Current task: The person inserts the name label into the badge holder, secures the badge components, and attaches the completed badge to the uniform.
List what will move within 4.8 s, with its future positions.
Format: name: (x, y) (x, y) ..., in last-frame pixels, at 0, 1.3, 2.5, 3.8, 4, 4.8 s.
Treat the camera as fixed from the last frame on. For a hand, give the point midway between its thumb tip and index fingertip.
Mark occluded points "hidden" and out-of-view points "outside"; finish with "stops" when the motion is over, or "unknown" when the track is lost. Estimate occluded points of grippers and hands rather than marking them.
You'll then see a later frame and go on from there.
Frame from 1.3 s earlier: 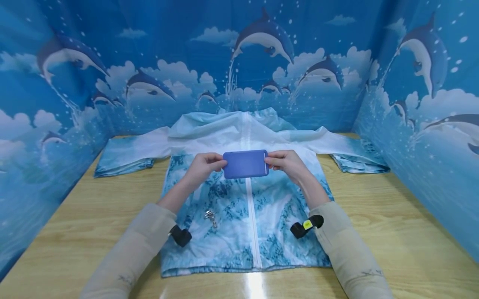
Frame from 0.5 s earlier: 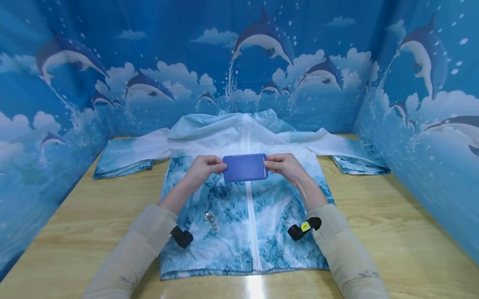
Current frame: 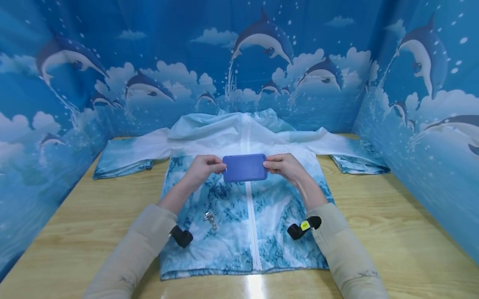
left hand: (225, 166) (227, 163) (225, 163) (213, 207) (215, 211) (214, 219)

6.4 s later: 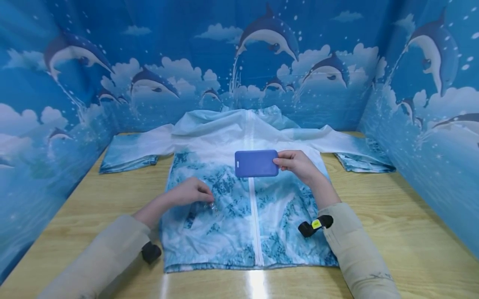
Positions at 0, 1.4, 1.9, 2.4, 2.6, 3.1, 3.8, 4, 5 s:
blue badge holder: (257, 164) (255, 166) (253, 165) (254, 164) (254, 164) (255, 163) (255, 165) (255, 168) (254, 177)
metal badge clip with clear strap: (211, 204) (219, 166) (225, 162) (226, 162) (227, 162) (227, 163) (225, 164) (226, 164) (231, 166)
left hand: (213, 200) (219, 163) (222, 158) (223, 158) (224, 159) (224, 161) (223, 160) (224, 161) (233, 161)
right hand: (272, 158) (270, 161) (268, 160) (269, 161) (269, 160) (269, 160) (269, 162) (269, 165) (267, 173)

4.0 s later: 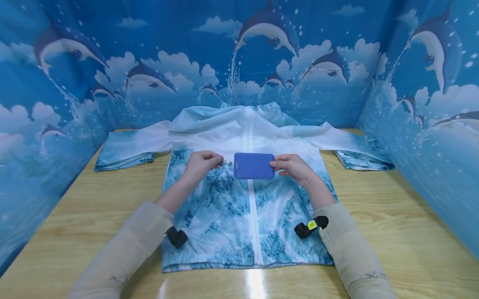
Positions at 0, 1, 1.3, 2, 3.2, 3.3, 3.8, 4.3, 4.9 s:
blue badge holder: (254, 166) (252, 175) (251, 175) (254, 177) (248, 180) stops
metal badge clip with clear strap: (225, 163) (230, 164) (232, 163) (235, 160) (240, 153) (240, 153) (239, 150) (239, 149) (244, 151)
left hand: (222, 159) (231, 159) (233, 158) (235, 155) (238, 160) (241, 160) (244, 158) (244, 158) (248, 160)
right hand: (268, 163) (266, 171) (259, 164) (243, 167) (244, 163) (244, 162) (243, 162) (243, 162) (246, 148)

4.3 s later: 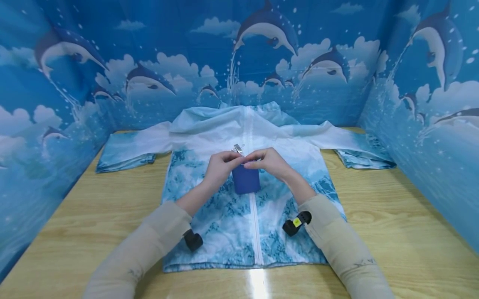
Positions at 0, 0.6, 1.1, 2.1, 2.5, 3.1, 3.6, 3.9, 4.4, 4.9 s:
right hand: (243, 162) (245, 148) stops

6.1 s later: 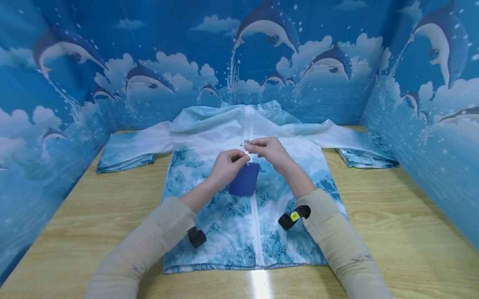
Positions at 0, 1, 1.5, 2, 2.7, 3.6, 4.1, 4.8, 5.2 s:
blue badge holder: (244, 179) (244, 177) (251, 175) (247, 176) (245, 178) (243, 173) (244, 171) (247, 169) (248, 169)
left hand: (249, 159) (249, 156) (249, 154) (250, 158) (249, 156) (242, 154) (244, 148) stops

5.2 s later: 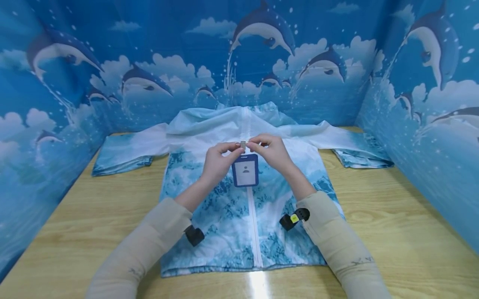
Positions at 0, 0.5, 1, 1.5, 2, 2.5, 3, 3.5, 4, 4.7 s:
right hand: (246, 143) (248, 147) (248, 148) (247, 149) (248, 150) (249, 150) (249, 152) (249, 153) (248, 152) (244, 148)

